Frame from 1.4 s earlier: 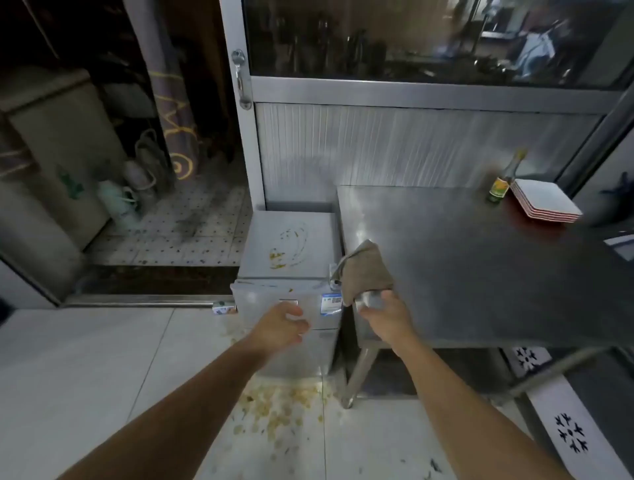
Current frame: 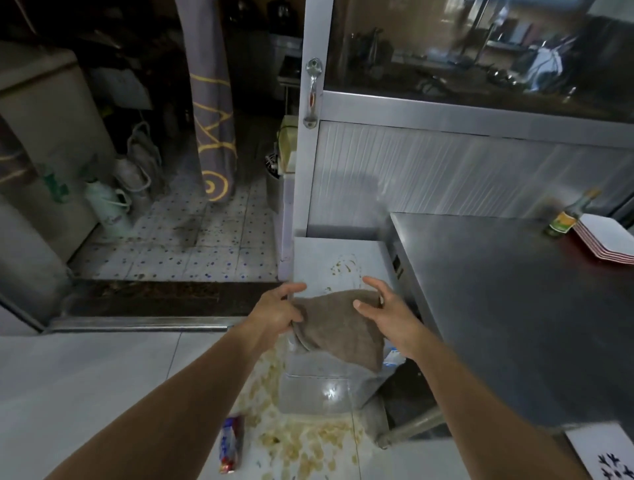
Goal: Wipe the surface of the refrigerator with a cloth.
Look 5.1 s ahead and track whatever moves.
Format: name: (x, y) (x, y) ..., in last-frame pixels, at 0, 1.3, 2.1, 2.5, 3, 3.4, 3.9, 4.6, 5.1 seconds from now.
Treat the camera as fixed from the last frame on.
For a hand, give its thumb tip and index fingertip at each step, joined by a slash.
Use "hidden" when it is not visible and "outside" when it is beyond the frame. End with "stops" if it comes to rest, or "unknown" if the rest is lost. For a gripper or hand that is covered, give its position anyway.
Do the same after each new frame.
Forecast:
gray-brown cloth: (339, 327) (349, 289) (367, 254) (371, 255) (365, 248) (361, 247) (332, 251) (309, 251) (310, 277)
left hand: (301, 321)/(306, 290) (314, 274)/(320, 256) (319, 265)/(323, 247) (321, 263)/(323, 246) (321, 263)/(324, 246) (314, 265)/(313, 246) (306, 273)/(301, 250) (298, 283)/(286, 259) (289, 285)/(282, 258)
right hand: (351, 303)/(356, 278) (333, 293)/(333, 277) (357, 251)/(363, 240) (359, 254)/(365, 242) (354, 243)/(358, 237) (351, 244)/(356, 235) (317, 255)/(318, 240) (288, 250)/(290, 236) (291, 287)/(288, 274)

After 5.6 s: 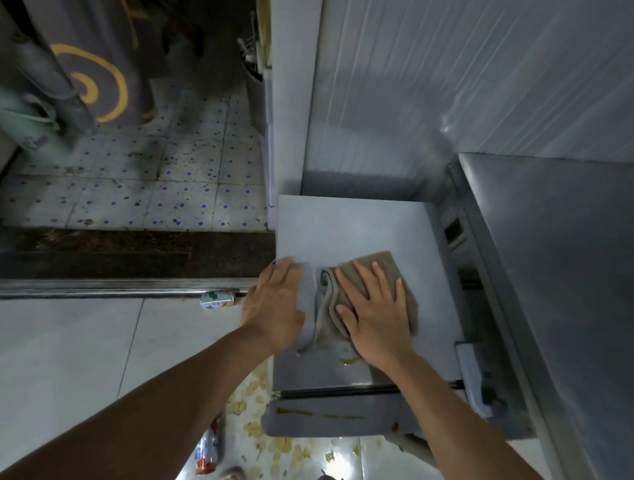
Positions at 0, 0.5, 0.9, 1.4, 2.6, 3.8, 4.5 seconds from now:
gray-brown cloth: (364, 300) (402, 316) (418, 256) (447, 332) (395, 333) (398, 392) (383, 396)
left hand: (301, 308)/(299, 257) (311, 307)/(321, 265) (329, 306)/(344, 266) (314, 331)/(326, 290) (260, 358)/(275, 309) (262, 382)/(283, 341) (255, 401)/(276, 348)
right hand: (339, 301)/(338, 270) (375, 317)/(380, 284) (405, 248)/(413, 225) (425, 330)/(437, 296) (369, 324)/(381, 290) (370, 407)/(373, 356) (352, 435)/(352, 378)

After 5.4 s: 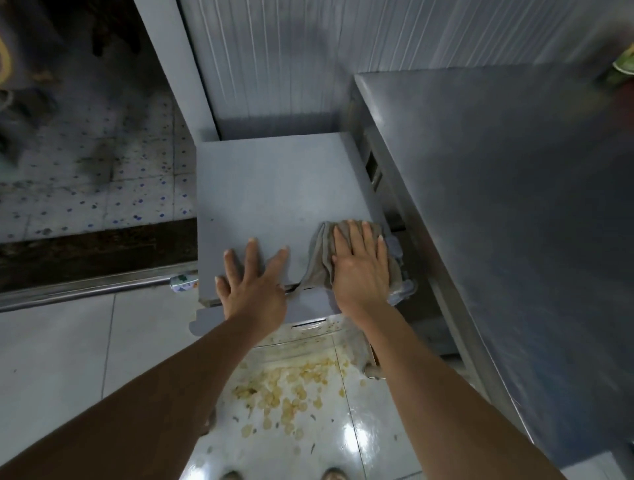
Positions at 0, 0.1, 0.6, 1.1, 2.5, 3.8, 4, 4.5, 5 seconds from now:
gray-brown cloth: (352, 257) (362, 265) (370, 257) (376, 282) (253, 319) (279, 337) (275, 331) (327, 332) (386, 303)
left hand: (277, 281)/(284, 242) (276, 282)/(284, 243) (274, 280)/(285, 243) (261, 299)/(256, 265) (176, 337)/(178, 323) (213, 342)/(186, 327) (220, 336)/(217, 321) (224, 335)/(225, 318) (272, 331)/(265, 316)
right hand: (335, 253)/(339, 219) (336, 273)/(348, 232) (351, 251)/(363, 224) (361, 285)/(368, 259) (223, 327)/(227, 304) (259, 343)/(248, 336) (254, 334)/(244, 326) (295, 328)/(314, 313) (360, 295)/(395, 288)

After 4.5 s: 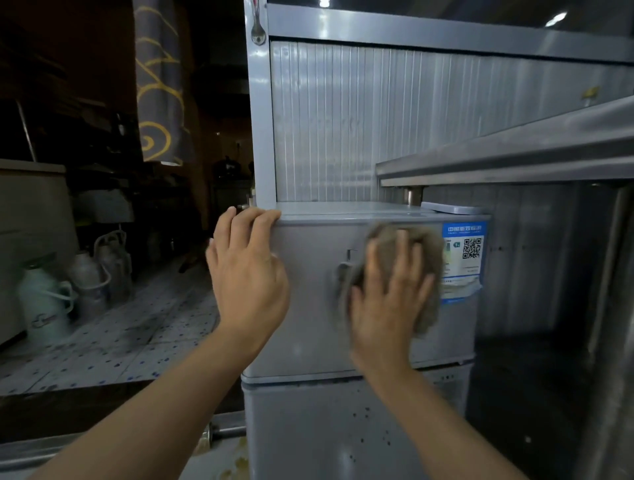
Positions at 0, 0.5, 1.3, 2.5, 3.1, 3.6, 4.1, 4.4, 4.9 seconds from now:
gray-brown cloth: (396, 277) (463, 236) (443, 347) (375, 350) (418, 374) (420, 383) (408, 375) (409, 385) (286, 374)
left hand: (262, 258)/(271, 211) (322, 267)/(316, 214) (314, 336)/(316, 282) (302, 363)/(308, 304) (285, 378)/(288, 324) (276, 399)/(263, 341) (264, 430)/(251, 362) (266, 433)/(253, 363) (229, 429)/(208, 362)
right hand: (351, 279)/(373, 236) (427, 237)/(462, 197) (405, 354)/(446, 317) (341, 368)/(337, 328) (379, 369)/(401, 334) (382, 379)/(404, 346) (386, 397)/(380, 358) (376, 396)/(376, 363) (247, 402)/(237, 375)

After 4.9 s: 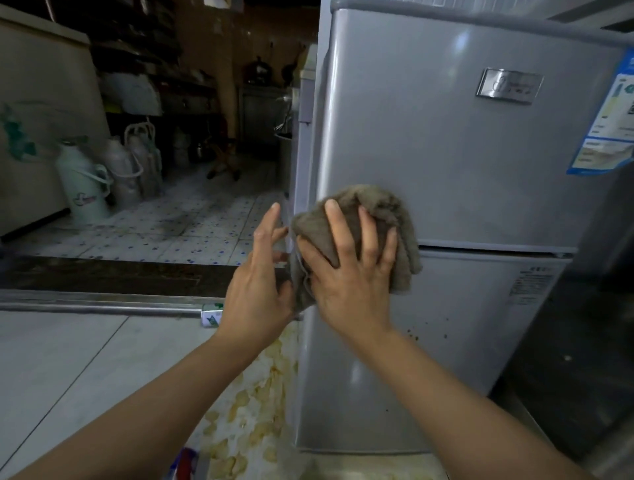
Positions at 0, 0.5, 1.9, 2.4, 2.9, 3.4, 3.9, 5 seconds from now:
gray-brown cloth: (357, 238) (489, 268) (452, 339) (400, 343) (369, 337) (337, 294) (322, 379) (424, 361)
left hand: (292, 282)/(277, 204) (335, 294)/(336, 216) (346, 313)/(325, 250) (323, 335)/(316, 270) (301, 350)/(287, 287) (267, 360)/(252, 304) (267, 375)/(257, 319) (332, 356)/(300, 334)
right hand: (311, 260)/(304, 230) (450, 286)/(464, 246) (406, 347)/(420, 310) (377, 363)/(358, 338) (344, 355)/(327, 329) (302, 313)/(303, 301) (320, 410)/(296, 391) (392, 374)/(393, 343)

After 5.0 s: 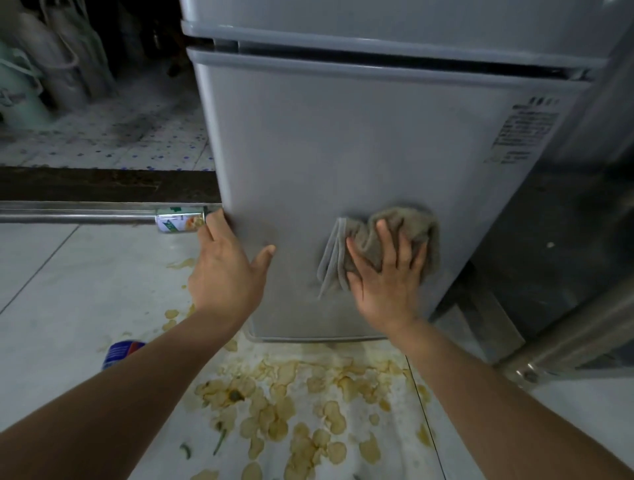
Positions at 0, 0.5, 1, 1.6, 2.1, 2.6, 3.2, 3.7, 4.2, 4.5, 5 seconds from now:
gray-brown cloth: (381, 247) (430, 212) (481, 199) (450, 271) (441, 311) (472, 231) (443, 254) (375, 304) (319, 295) (303, 241) (266, 246)
left hand: (269, 243)/(228, 220) (270, 244)/(228, 223) (268, 256)/(235, 245) (267, 273)/(238, 267) (264, 284)/(223, 254) (271, 273)/(232, 246) (270, 270)/(238, 250) (266, 270)/(239, 251) (250, 272)/(236, 266) (244, 275)/(238, 266) (213, 297)/(226, 263)
right hand: (345, 263)/(346, 229) (381, 218)/(425, 186) (461, 187)/(516, 180) (417, 269)/(467, 259) (449, 331)/(462, 313) (430, 259)/(464, 227) (460, 272)/(462, 242) (383, 316)/(368, 306) (322, 303)/(301, 299) (310, 240)/(292, 234) (270, 254)/(248, 240)

